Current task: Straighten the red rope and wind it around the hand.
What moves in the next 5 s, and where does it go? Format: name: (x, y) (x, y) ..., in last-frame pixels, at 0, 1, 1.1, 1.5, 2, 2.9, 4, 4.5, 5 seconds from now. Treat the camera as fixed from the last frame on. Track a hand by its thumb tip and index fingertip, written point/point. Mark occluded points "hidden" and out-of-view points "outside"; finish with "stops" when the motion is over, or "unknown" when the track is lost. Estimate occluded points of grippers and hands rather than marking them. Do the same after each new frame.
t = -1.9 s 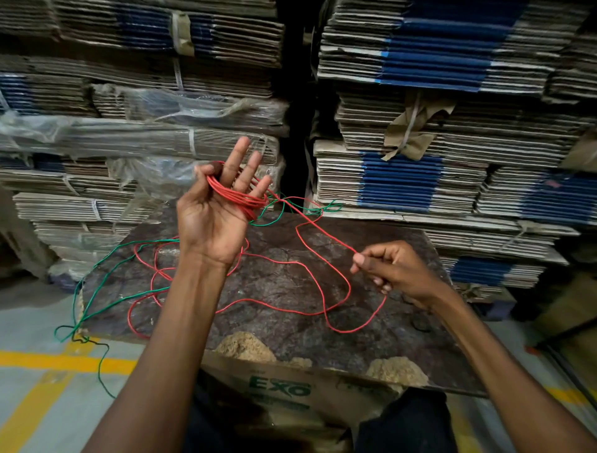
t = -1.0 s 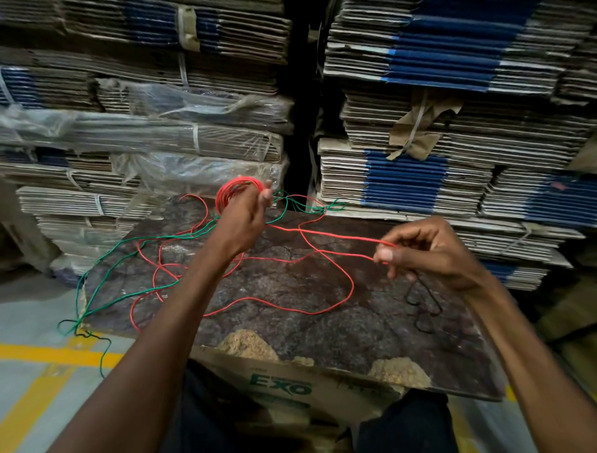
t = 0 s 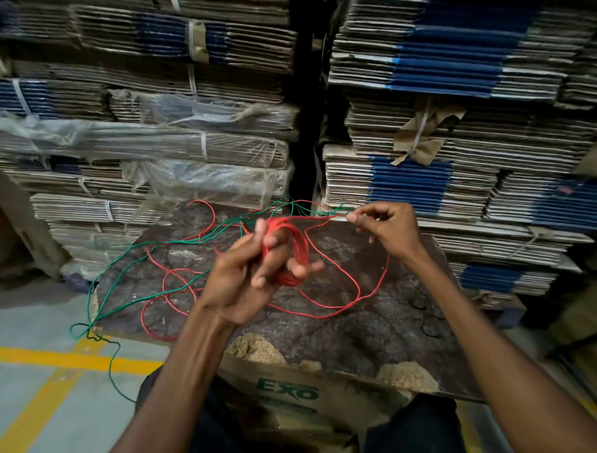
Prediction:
red rope: (293, 248) (229, 184) (237, 185) (235, 202) (269, 244) (226, 196) (280, 250) (267, 246) (242, 209)
left hand: (271, 227)/(282, 248) (250, 180)/(268, 197) (261, 188)/(270, 205) (266, 215)/(255, 228) (278, 245)/(277, 274) (201, 169)/(206, 173) (305, 261)/(301, 283) (253, 219)/(266, 234) (217, 186)/(223, 191)
right hand: (349, 216)/(353, 214) (357, 270)/(355, 278) (365, 262)/(366, 257) (378, 225)/(371, 217) (374, 165)/(374, 162) (346, 270)/(343, 270) (395, 201)/(397, 198) (373, 226)/(369, 224) (354, 273)/(350, 275)

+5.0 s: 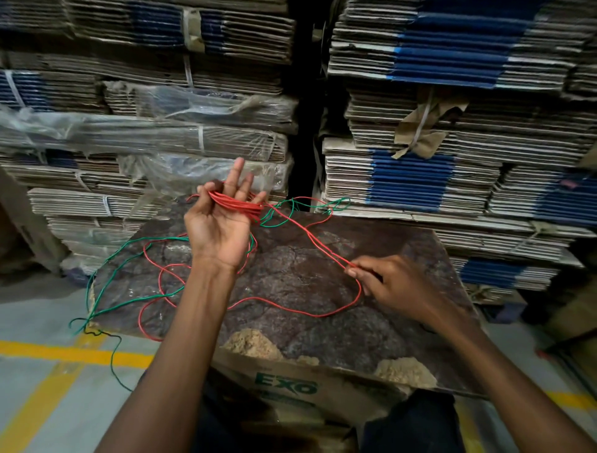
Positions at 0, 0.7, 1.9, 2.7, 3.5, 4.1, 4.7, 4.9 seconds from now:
red rope: (238, 204) (255, 203) (278, 244) (304, 258) (333, 270) (337, 267) (334, 275) (333, 276)
left hand: (213, 180)/(219, 184) (280, 204)/(294, 219) (259, 208)/(270, 221) (305, 238)/(317, 258) (324, 234)/(320, 267) (316, 226)/(319, 261) (303, 234)/(321, 271) (305, 234)/(317, 264)
right hand: (353, 269)/(349, 271) (368, 259)/(361, 256) (332, 279)/(328, 277) (315, 270)/(321, 263) (334, 251)/(326, 235) (339, 256)/(336, 231) (328, 254)/(323, 237) (329, 254)/(325, 240)

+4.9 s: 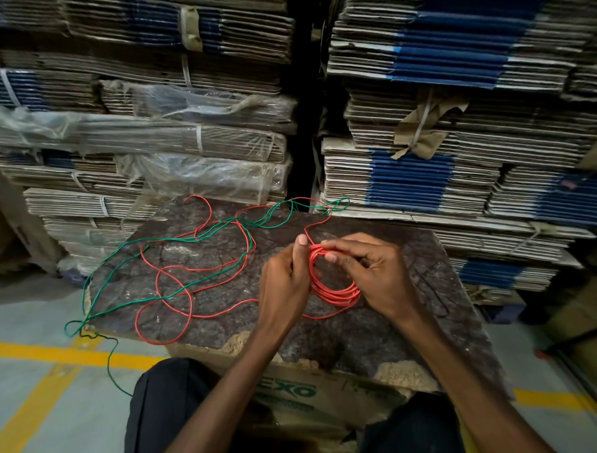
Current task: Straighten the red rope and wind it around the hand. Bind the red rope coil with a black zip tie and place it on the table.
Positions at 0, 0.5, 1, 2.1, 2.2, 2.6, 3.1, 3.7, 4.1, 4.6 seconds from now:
red rope: (333, 278) (340, 285) (335, 261) (347, 279) (348, 282) (351, 277) (385, 288) (373, 291) (371, 287) (368, 282)
black zip tie: (435, 293) (435, 293) (435, 293) hidden hidden hidden hidden (442, 294) (456, 298) (460, 275)
left hand: (304, 235)/(316, 266) (331, 264)/(336, 249) (314, 244)/(314, 234) (344, 277)/(345, 268) (344, 283)/(343, 273) (342, 270)/(344, 268) (370, 276)/(368, 279) (361, 283)/(361, 285) (357, 276)/(354, 278) (352, 273)/(351, 274)
right hand: (329, 256)/(324, 242) (332, 261)/(328, 246) (347, 259)/(348, 234) (357, 265)/(351, 248) (358, 266)/(352, 250) (357, 263)/(358, 239) (410, 275)/(404, 269) (446, 302)/(445, 307) (461, 305)/(462, 307) (462, 274)/(451, 265)

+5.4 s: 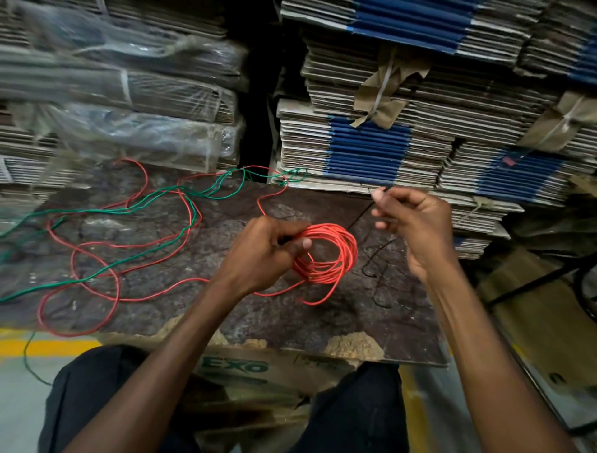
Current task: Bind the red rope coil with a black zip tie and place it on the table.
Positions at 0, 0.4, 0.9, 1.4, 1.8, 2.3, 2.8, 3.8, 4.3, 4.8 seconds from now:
red rope: (326, 253) (322, 258) (324, 262) (322, 259) (318, 263) (326, 278) (324, 277) stops
black zip tie: (363, 213) (340, 226) (322, 250) (323, 254) (340, 234) (343, 238) (344, 229) (320, 248) stops
left hand: (309, 240)/(316, 227) (308, 243)/(310, 246) (308, 249)/(308, 250) (306, 246)/(315, 240) (307, 253)/(317, 239) (314, 267)/(332, 256) (309, 269)/(329, 257) (301, 266)/(317, 266) (311, 270)/(320, 271) (307, 270)/(317, 272)
right hand: (375, 194)/(382, 192) (342, 220)/(344, 206) (329, 235)/(317, 228) (322, 270)/(321, 220) (322, 255)/(317, 228) (332, 254)/(317, 237) (334, 234)/(340, 208) (325, 253)/(322, 246) (329, 251)/(323, 243) (330, 249)/(324, 244)

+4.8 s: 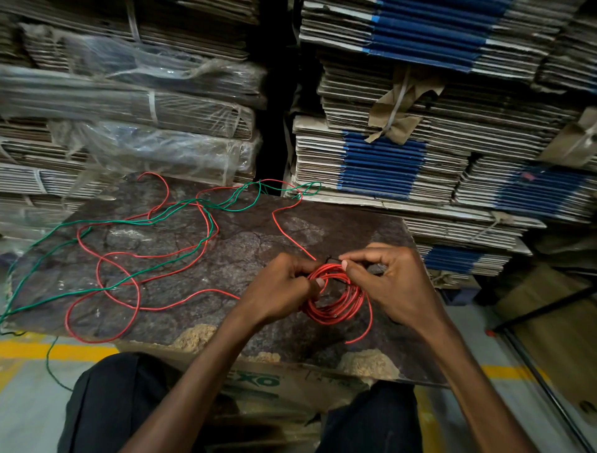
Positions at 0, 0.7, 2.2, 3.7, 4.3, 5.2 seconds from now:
red rope: (335, 294) (335, 295) (343, 299) (331, 294) (337, 298) (339, 282)
black zip tie: (334, 260) (334, 259) (350, 269) (340, 257) (345, 264) (346, 256)
left hand: (322, 285)/(332, 287) (322, 284)/(330, 287) (327, 289)/(343, 261) (316, 276)/(317, 265) (323, 281)/(320, 274) (322, 265)/(319, 261)
right hand: (345, 265)/(339, 259) (345, 265)/(339, 260) (351, 257)/(351, 256) (342, 248)/(353, 237) (346, 247)/(356, 250) (356, 234)/(368, 238)

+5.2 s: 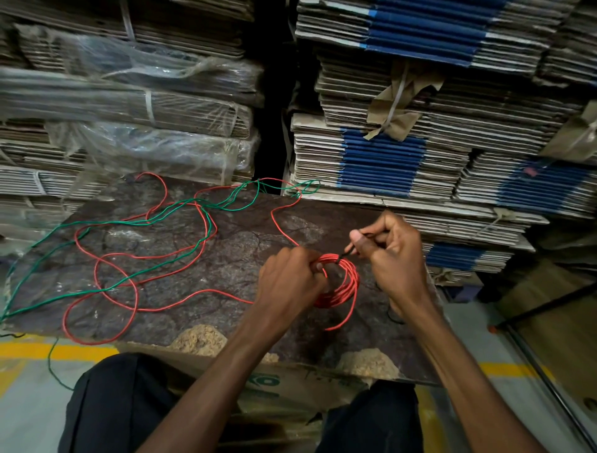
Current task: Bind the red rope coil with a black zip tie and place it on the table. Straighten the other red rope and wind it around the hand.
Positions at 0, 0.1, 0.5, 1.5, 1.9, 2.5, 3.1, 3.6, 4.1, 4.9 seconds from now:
red rope: (338, 281) (336, 278) (337, 265) (379, 228) stops
red rope: (208, 290) (208, 290) (208, 290) (208, 290) (208, 290) (208, 290) (191, 296) (223, 290) (270, 273) (218, 276)
black zip tie: (344, 255) (346, 255) (344, 219) (377, 204) stops
left hand: (320, 265)/(317, 260) (320, 260)/(315, 253) (322, 252)/(317, 261) (374, 241)/(367, 221) (370, 234)/(360, 212) (263, 271)/(255, 243) (141, 332)/(130, 304) (207, 330)/(202, 298) (254, 320)/(242, 295) (150, 273)/(145, 238)
right hand: (354, 233)/(366, 237) (353, 236)/(367, 241) (351, 241)/(359, 230) (390, 226)/(391, 218) (391, 217)/(398, 206) (285, 275)/(285, 257) (217, 303)/(209, 288) (239, 299)/(239, 286) (300, 276)/(297, 277) (197, 283)/(213, 267)

